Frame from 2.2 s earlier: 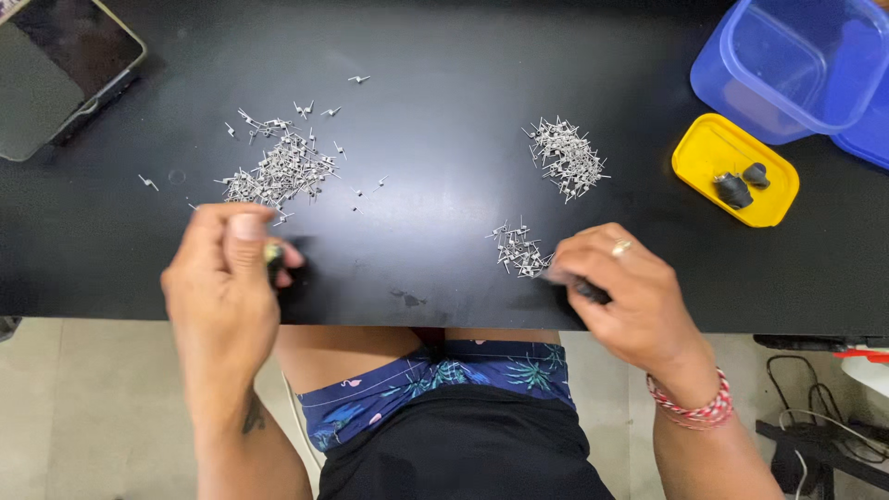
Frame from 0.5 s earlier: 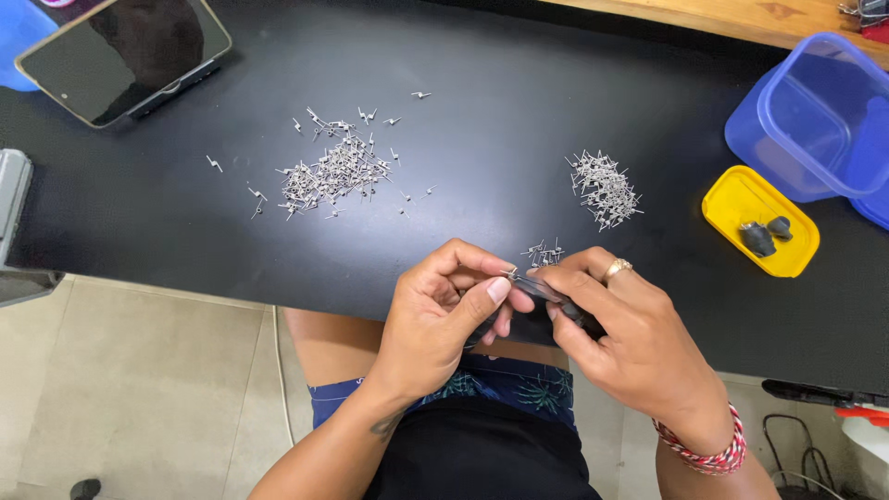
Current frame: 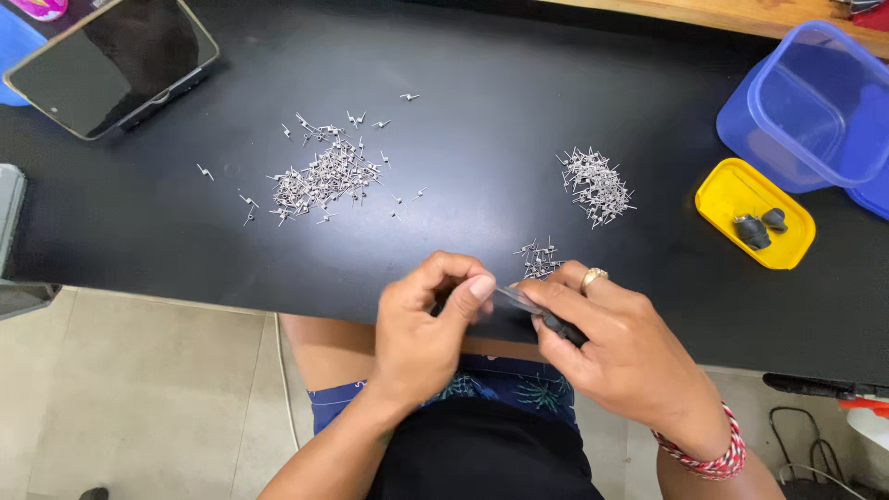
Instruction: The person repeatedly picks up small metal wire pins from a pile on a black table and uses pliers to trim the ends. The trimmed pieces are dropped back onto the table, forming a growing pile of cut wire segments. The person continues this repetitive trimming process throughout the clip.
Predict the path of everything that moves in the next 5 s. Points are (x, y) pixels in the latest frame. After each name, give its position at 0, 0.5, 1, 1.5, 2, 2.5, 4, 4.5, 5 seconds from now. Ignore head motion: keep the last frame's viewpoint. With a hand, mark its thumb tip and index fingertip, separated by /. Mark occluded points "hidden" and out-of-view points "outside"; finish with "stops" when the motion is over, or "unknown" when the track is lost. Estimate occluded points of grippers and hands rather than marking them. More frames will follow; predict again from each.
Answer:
black-handled pliers: (549, 318) (554, 332) (607, 267) (544, 238) (567, 280) (542, 307) (544, 310) (552, 314) (560, 310)
small black tool with yellowish tip: (442, 301) (461, 318) (445, 299) (431, 283) (459, 311) (446, 319) (442, 306) (457, 319) (460, 310)
small metal wire pin: hidden hidden hidden hidden (513, 291) (479, 273) (485, 279) (491, 297) (484, 293)
left hand: (485, 278)/(485, 290) (493, 319)/(474, 321) (382, 250)/(381, 216) (441, 290)/(446, 256) (505, 299)/(499, 296) (466, 273)/(473, 274) (480, 296)/(484, 269) (487, 315)/(488, 301) (481, 310)/(479, 302)
right hand: (543, 320)/(520, 292) (547, 330)/(518, 311) (596, 269)/(591, 261) (542, 237)/(532, 231) (524, 288)/(548, 287) (526, 318)/(503, 293) (541, 314)/(518, 291) (542, 313)/(520, 302) (553, 310)/(523, 291)

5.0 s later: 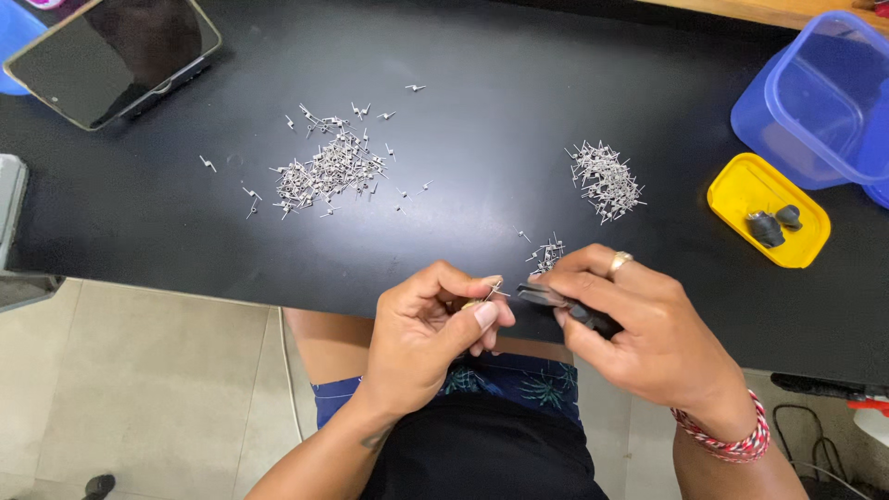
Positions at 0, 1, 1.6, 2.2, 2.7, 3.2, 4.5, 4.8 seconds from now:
black-handled pliers: (572, 308) (564, 322) (569, 323) (567, 319) (552, 332) (548, 355) (527, 231) (575, 261)
small black tool with yellowish tip: (469, 307) (463, 333) (479, 338) (442, 304) (433, 329) hidden (432, 282) (449, 303)
small metal wire pin: (495, 290) (504, 292) (505, 296) (493, 292) (492, 326) (480, 372) hidden hidden
left hand: (492, 308)/(489, 300) (497, 307)/(496, 301) (493, 302)/(501, 296) (485, 297)/(486, 290) (482, 326)/(483, 324) (469, 368)/(476, 360) (461, 274)/(473, 260) (497, 285)/(499, 283)
right hand: (564, 309)/(535, 288) (563, 322)/(535, 302) (566, 326)/(538, 306) (561, 325)/(526, 299) (548, 315)/(531, 304) (550, 349)/(520, 328) (533, 234)/(518, 217) (524, 273)/(551, 262)

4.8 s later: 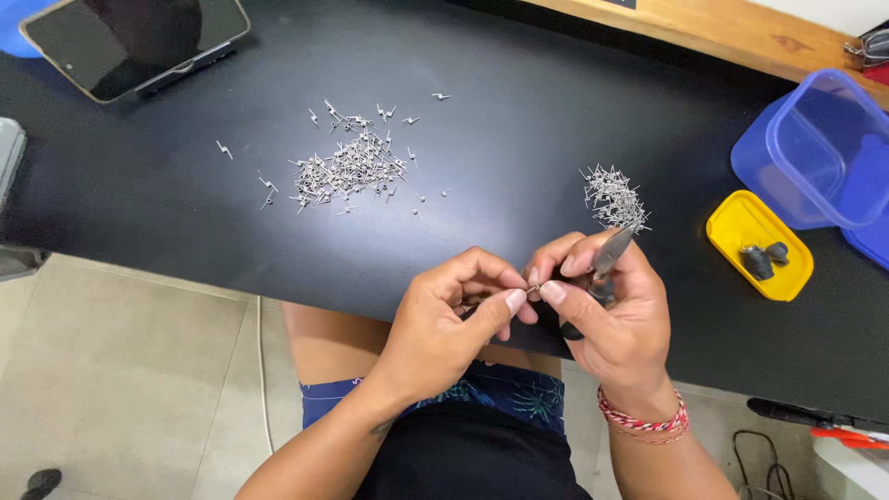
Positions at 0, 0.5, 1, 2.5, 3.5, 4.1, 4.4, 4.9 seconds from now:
black-handled pliers: (600, 278) (587, 304) (563, 306) (567, 336) (574, 348) (600, 268) (602, 252) (609, 296)
small black tool with yellowish tip: (469, 310) (472, 326) (470, 324) (478, 345) hidden hidden (481, 293) (507, 318)
small metal wire pin: (533, 292) (509, 275) (501, 272) (509, 306) (483, 354) hidden hidden hidden
left hand: (519, 295)/(520, 293) (499, 281)/(504, 275) (493, 278)/(498, 276) (497, 309)/(504, 306) (477, 349)/(476, 346) (403, 246)/(406, 234) (502, 293)/(515, 276) (542, 315)/(536, 283)
right hand: (548, 285)/(575, 276) (561, 303)/(551, 285) (558, 306)/(534, 278) (564, 335)/(535, 315) (568, 348)/(549, 320) (593, 265)/(591, 256) (590, 248)/(589, 233) (557, 305)/(594, 306)

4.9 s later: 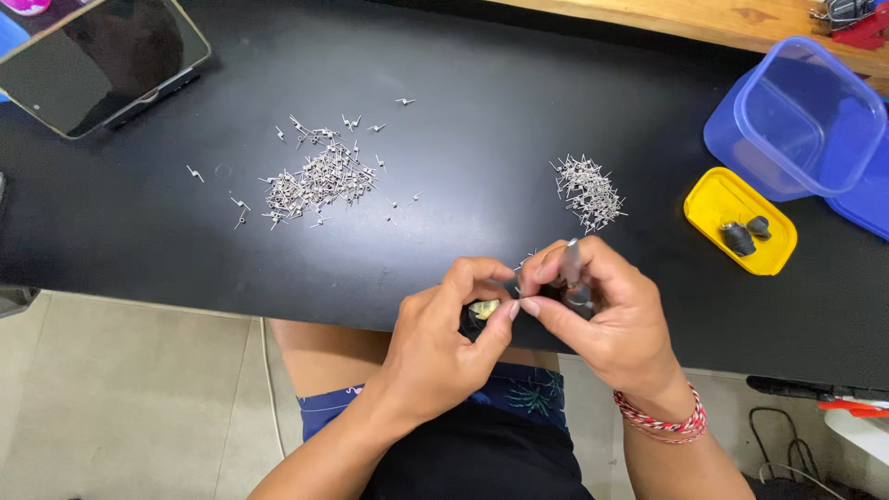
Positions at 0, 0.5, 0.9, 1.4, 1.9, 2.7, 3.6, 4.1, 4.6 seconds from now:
black-handled pliers: (575, 285) (547, 304) (537, 302) (532, 298) (524, 322) (537, 324) (571, 270) (598, 285) (550, 303)
small black tool with yellowish tip: (478, 315) (449, 326) (448, 332) (446, 318) (437, 321) (453, 340) (427, 283) (495, 318) (448, 322)
small metal wire pin: (518, 294) (477, 272) (477, 272) (475, 276) (470, 291) (476, 304) hidden hidden hidden
small metal wire pin: hidden hidden hidden hidden hidden hidden hidden (536, 300) (475, 268)
left hand: (512, 310)/(504, 278) (466, 279)/(476, 276) (471, 286)/(478, 275) (476, 297)/(470, 283) (461, 282)/(463, 297) (465, 308)/(470, 304) (433, 294)/(441, 257) (522, 310)/(525, 302) (463, 275)/(474, 269)
right hand: (526, 299)/(560, 296) (542, 305)/(516, 276) (535, 301)/(507, 284) (535, 302)/(505, 277) (526, 329)/(496, 302) (532, 334)/(499, 306) (576, 271)/(563, 263) (550, 297)/(578, 294) (543, 307)/(518, 275)

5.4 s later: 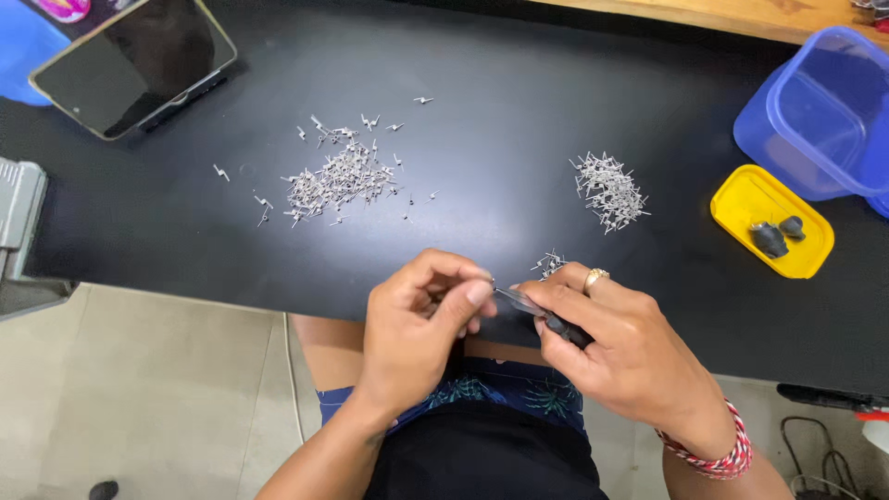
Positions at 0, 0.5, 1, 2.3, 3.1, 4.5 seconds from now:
black-handled pliers: (549, 318) (560, 326) (562, 322) (631, 302) (635, 311) (571, 331)
small black tool with yellowish tip: (444, 303) (469, 356) (456, 322) hidden (508, 333) (480, 317)
small metal wire pin: hidden hidden hidden hidden (560, 319) (516, 295)
left hand: (483, 283)/(484, 284) (497, 315)/(481, 315) (488, 304)/(488, 296) (368, 234)/(359, 222) (542, 329)/(550, 320) (519, 320)/(508, 290)
right hand: (545, 323)/(520, 294) (554, 328)/(525, 305) (562, 323)/(533, 291) (619, 305)/(615, 289) (579, 316)/(610, 312) (564, 333)/(543, 307)

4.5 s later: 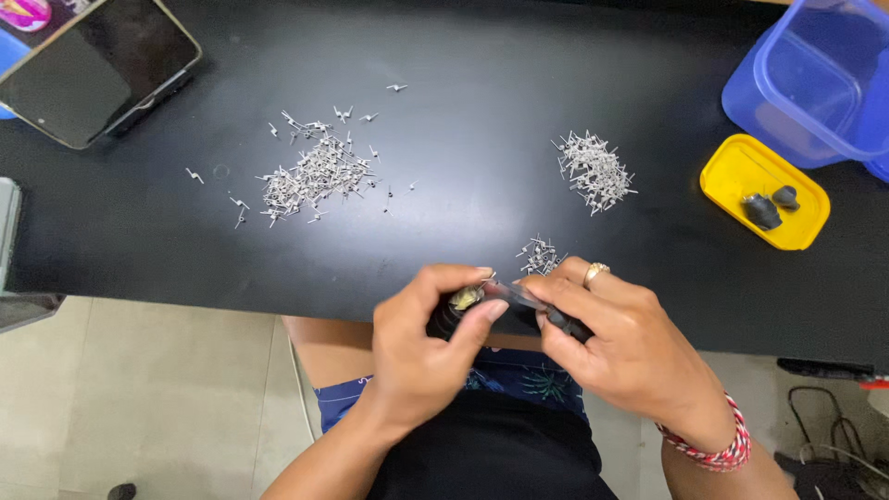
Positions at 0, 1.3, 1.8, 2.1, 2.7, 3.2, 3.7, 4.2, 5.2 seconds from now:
black-handled pliers: (551, 314) (549, 335) (542, 352) (544, 347) (634, 300) (646, 291) (631, 282) (610, 285) (603, 304)
small black tool with yellowish tip: (457, 306) (435, 325) (379, 301) (344, 286) (268, 253) (233, 241) (266, 326) (282, 368) (484, 329)
small metal wire pin: (493, 281) (490, 317) (476, 369) (464, 369) hidden hidden hidden hidden hidden
left hand: (497, 306)/(484, 276) (481, 318)/(483, 319) (468, 365)/(469, 354) (460, 366)/(450, 359) (312, 212)/(272, 195) (244, 232)/(258, 215) (204, 414)/(201, 413) (288, 351)/(293, 355) (518, 320)/(523, 313)
right hand: (545, 316)/(522, 291) (549, 331)/(513, 312) (542, 350)/(515, 327) (540, 354)/(518, 323) (611, 293)/(611, 276) (624, 285)/(630, 273) (610, 283)/(618, 272) (601, 285)/(592, 275) (545, 316)/(574, 305)

